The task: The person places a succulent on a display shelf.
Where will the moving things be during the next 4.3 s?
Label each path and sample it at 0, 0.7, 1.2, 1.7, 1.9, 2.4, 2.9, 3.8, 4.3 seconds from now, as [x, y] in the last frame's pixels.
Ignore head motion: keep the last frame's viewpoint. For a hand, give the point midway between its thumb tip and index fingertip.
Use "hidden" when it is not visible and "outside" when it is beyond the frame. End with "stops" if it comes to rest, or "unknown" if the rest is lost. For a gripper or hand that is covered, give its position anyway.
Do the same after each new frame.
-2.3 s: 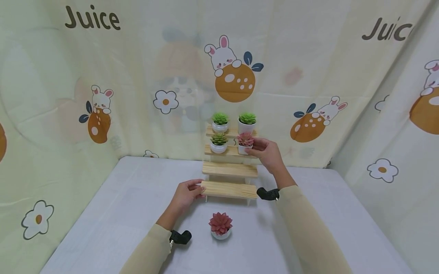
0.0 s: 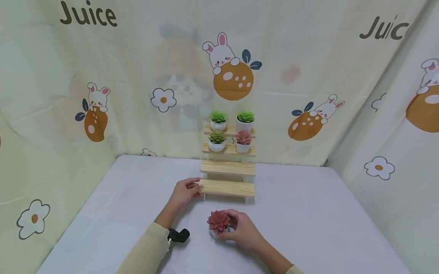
red succulent in round white pot: [219, 224] [219, 224] [219, 224] [219, 224] [219, 224] [220, 217] [220, 202] [216, 176] [217, 164]
right hand: [223, 222] [224, 223] [223, 223] [224, 222] [224, 222] [226, 216] [225, 202] [224, 176] [224, 164]

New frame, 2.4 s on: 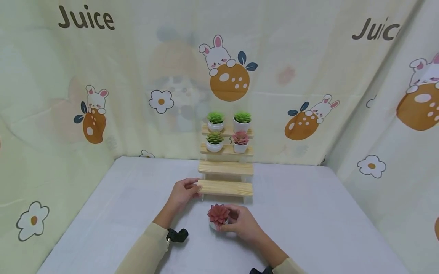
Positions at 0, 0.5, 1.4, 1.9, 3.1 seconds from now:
red succulent in round white pot: [219, 216] [218, 202] [214, 176] [215, 165] [213, 161]
right hand: [224, 215] [223, 202] [222, 176] [222, 164] [219, 162]

